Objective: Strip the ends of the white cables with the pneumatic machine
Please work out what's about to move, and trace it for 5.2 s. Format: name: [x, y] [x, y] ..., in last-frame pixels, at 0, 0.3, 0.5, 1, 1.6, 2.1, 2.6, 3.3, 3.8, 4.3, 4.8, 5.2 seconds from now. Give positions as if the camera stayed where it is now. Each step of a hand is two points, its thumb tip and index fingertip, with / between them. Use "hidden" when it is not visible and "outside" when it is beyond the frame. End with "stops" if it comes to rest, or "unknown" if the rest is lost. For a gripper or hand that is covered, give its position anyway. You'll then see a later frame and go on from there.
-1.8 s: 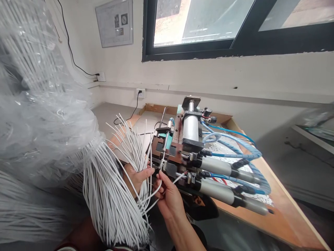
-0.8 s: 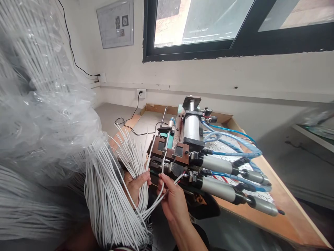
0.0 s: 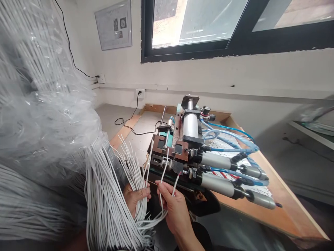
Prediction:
bundle of white cables: [136, 178] [136, 178] [136, 178] [133, 168] [142, 178] [139, 177] [138, 174] [139, 170] [138, 173] [145, 180] [142, 176] [137, 171]
red-handled cutters: hidden hidden hidden hidden hidden hidden hidden hidden [234, 228] [186, 226] [223, 226] hidden
single white cable: [173, 192] [176, 193] [173, 191] [166, 215] [151, 233] [160, 228] [159, 224] [159, 217] [154, 222] [157, 243] [161, 229] [166, 220]
single white cable: [161, 183] [162, 183] [160, 182] [153, 205] [157, 168] [149, 166] [148, 159] [149, 158] [150, 160] [160, 167] [157, 160] [147, 155]
left hand: [150, 189]/[148, 185] [150, 188]/[149, 185] [150, 189]/[149, 186] [148, 177]/[147, 177] [157, 197]/[156, 191] [155, 194]/[151, 187] [155, 188]/[151, 188] [156, 185]/[153, 183] [154, 189]/[153, 186] [162, 203]/[162, 199] [159, 194]/[156, 190] [155, 188]/[151, 184]
right hand: [159, 183]/[156, 182] [161, 186]/[157, 188] [159, 184]/[156, 187] [152, 213]/[148, 218] [156, 202]/[156, 231] [156, 203]/[156, 214] [162, 201]/[159, 205] unknown

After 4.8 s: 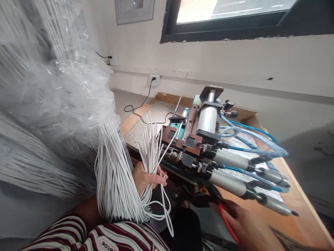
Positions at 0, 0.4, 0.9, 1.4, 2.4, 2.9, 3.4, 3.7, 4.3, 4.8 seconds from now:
bundle of white cables: [150, 160] [146, 155] [143, 150] [138, 146] [139, 148] [142, 149] [148, 153] [153, 160] [144, 158] [143, 156]
single white cable: [165, 208] [170, 201] [165, 195] [167, 178] [165, 185] [168, 196] hidden hidden hidden hidden
single white cable: [168, 148] [157, 142] [154, 136] [173, 163] [169, 168] hidden hidden hidden hidden hidden
single white cable: hidden hidden hidden hidden hidden hidden [162, 146] [173, 158] [170, 161] [180, 169]
single white cable: hidden hidden hidden hidden hidden hidden hidden [163, 161] [159, 157] [171, 164]
left hand: [166, 179]/[163, 174] [162, 173]/[158, 169] [160, 164]/[158, 163] [156, 155]/[153, 155] [157, 156]/[153, 155] [157, 158]/[153, 158] [160, 163]/[162, 165] [166, 176]/[165, 171] [157, 170]/[155, 169] [156, 166]/[155, 167]

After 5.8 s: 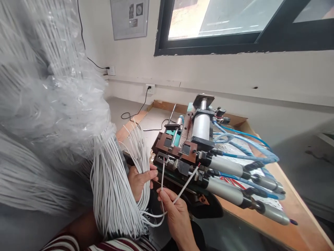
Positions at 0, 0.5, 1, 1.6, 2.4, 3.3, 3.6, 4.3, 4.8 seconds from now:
bundle of white cables: [141, 160] [144, 161] [146, 163] [150, 163] [148, 173] [155, 173] [154, 172] [143, 164] [147, 164]
red-handled cutters: hidden hidden hidden hidden [227, 244] [190, 213] [208, 226] hidden hidden
single white cable: [178, 197] [165, 200] [164, 201] [167, 210] [159, 229] [163, 227] [164, 226] [175, 210] hidden
single white cable: [162, 188] [160, 199] [160, 199] [163, 210] [155, 228] [160, 223] [160, 222] [164, 204] hidden
left hand: [157, 170]/[156, 169] [162, 173]/[160, 174] [164, 176]/[161, 175] [164, 180]/[162, 177] [159, 194]/[161, 191] [165, 196]/[168, 194] [164, 193]/[166, 190] [153, 180]/[155, 177] [160, 180]/[157, 178]
right hand: [161, 192]/[158, 198] [160, 206]/[151, 207] [159, 210]/[151, 208] [234, 210]/[229, 210] [207, 238]/[203, 218] [172, 209]/[171, 204] [192, 218]/[197, 222] [218, 198]/[217, 200] [160, 186]/[151, 188]

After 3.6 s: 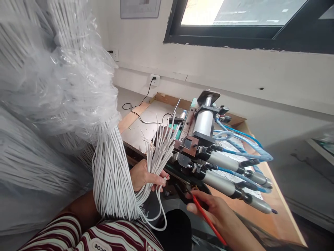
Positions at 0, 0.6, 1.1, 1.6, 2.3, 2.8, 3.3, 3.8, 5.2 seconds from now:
bundle of white cables: [156, 162] [145, 154] [150, 154] [149, 150] [149, 145] [149, 143] [150, 141] [150, 141] hidden
single white cable: [163, 209] [174, 196] hidden hidden hidden hidden hidden hidden hidden
single white cable: [159, 206] [163, 190] hidden hidden hidden hidden hidden hidden hidden
left hand: [166, 181]/[167, 179] [154, 169]/[157, 166] [162, 169]/[159, 168] [162, 163]/[159, 164] [162, 157]/[159, 155] [164, 153]/[161, 151] [163, 152]/[162, 149] [163, 149]/[160, 146] unknown
right hand: [188, 203]/[192, 207] [212, 187]/[210, 189] [161, 175]/[151, 176] [169, 163]/[165, 163] [169, 158]/[162, 160] [169, 166]/[165, 166] [168, 161]/[164, 164] [161, 171]/[156, 173] [168, 160]/[164, 161]

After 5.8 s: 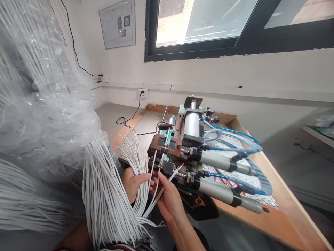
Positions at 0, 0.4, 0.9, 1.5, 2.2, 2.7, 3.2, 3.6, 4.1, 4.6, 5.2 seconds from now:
bundle of white cables: [138, 162] [136, 161] [137, 161] [136, 163] [136, 164] [137, 165] [139, 166] [140, 167] [142, 173] [138, 172] [136, 173]
left hand: [152, 174]/[150, 172] [151, 173]/[148, 170] [152, 170]/[148, 167] [151, 174]/[148, 171] [152, 177]/[148, 172] [151, 176]/[147, 171] [152, 177]/[149, 174] [151, 177]/[150, 174] [153, 189]/[153, 186] [147, 182]/[147, 187] [147, 184]/[146, 184]
right hand: [157, 172]/[154, 174] [156, 177]/[154, 178] [161, 169]/[161, 172] [156, 174]/[155, 174] [153, 172]/[150, 174] [159, 176]/[159, 179] [155, 177]/[153, 178] [159, 178]/[158, 180] [155, 175]/[153, 176] [154, 197]/[152, 201] [147, 199]/[147, 208]

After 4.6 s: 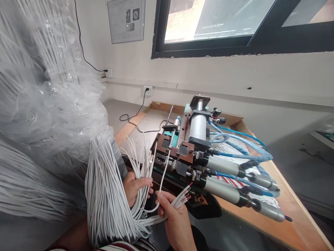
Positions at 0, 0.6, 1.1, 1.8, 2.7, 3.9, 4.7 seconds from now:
bundle of white cables: [142, 167] [141, 169] [144, 169] [140, 164] [144, 156] hidden [144, 152]
left hand: [152, 178]/[151, 183] [152, 180]/[150, 180] [155, 185]/[156, 184] [152, 175]/[150, 174] [156, 165]/[155, 165] unknown
right hand: [159, 193]/[156, 196] [151, 195]/[150, 203] [160, 178]/[155, 180] [166, 169]/[163, 172] [166, 170]/[165, 173] [154, 185]/[150, 186] [165, 172]/[162, 174]

